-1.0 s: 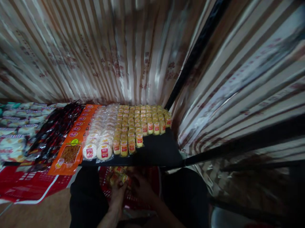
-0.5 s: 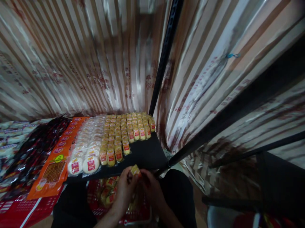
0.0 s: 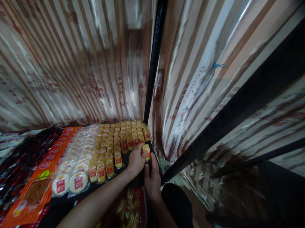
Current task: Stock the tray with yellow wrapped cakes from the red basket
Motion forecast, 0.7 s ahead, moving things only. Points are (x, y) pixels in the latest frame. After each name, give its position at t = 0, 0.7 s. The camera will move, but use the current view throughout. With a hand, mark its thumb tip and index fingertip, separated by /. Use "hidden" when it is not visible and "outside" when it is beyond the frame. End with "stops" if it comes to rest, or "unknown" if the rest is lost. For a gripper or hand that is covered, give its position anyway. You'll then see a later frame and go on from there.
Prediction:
left hand: (145, 152)/(145, 144) (150, 136)/(151, 131)
right hand: (147, 164)/(151, 154) (149, 150)/(151, 143)

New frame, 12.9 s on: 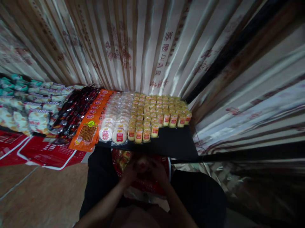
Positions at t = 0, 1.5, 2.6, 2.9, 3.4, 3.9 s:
left hand: (137, 166)/(139, 160) (108, 144)/(97, 136) (105, 139)/(101, 130) (105, 139)/(101, 130) (105, 138)/(104, 130) (105, 137)/(105, 129)
right hand: (149, 163)/(146, 159) (109, 142)/(108, 141) (118, 140)/(116, 136) stops

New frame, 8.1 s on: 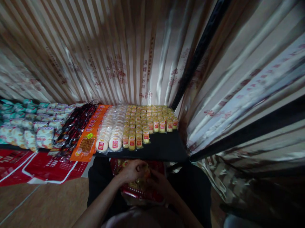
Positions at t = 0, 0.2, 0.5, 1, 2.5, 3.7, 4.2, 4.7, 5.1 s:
yellow wrapped cake: (145, 172) (149, 167) (154, 158) (160, 142) (151, 131) stops
left hand: (142, 171)/(148, 167) (147, 162)/(148, 157) (152, 159)/(150, 152) (156, 149)/(158, 142) (159, 142)/(156, 135) unknown
right hand: (147, 180)/(144, 171) (150, 173)/(147, 166) (155, 164)/(153, 159) (161, 145)/(159, 141) (154, 133)/(154, 131) (149, 166)/(145, 168) unknown

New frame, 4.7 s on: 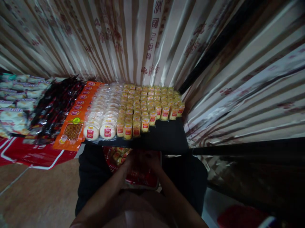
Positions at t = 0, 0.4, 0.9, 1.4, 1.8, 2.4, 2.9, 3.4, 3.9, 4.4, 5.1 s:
yellow wrapped cake: hidden (142, 161) (152, 158) (156, 151) (158, 149) (160, 146) (162, 128) (160, 118) stops
right hand: (144, 155)/(143, 156) (150, 162)/(147, 161) (161, 158)/(158, 157) (166, 152)/(164, 154) (169, 153)/(167, 155) (165, 155)/(164, 142) (166, 134)/(166, 128) (163, 120)/(166, 118) (163, 123)/(162, 117) (163, 124)/(161, 121) unknown

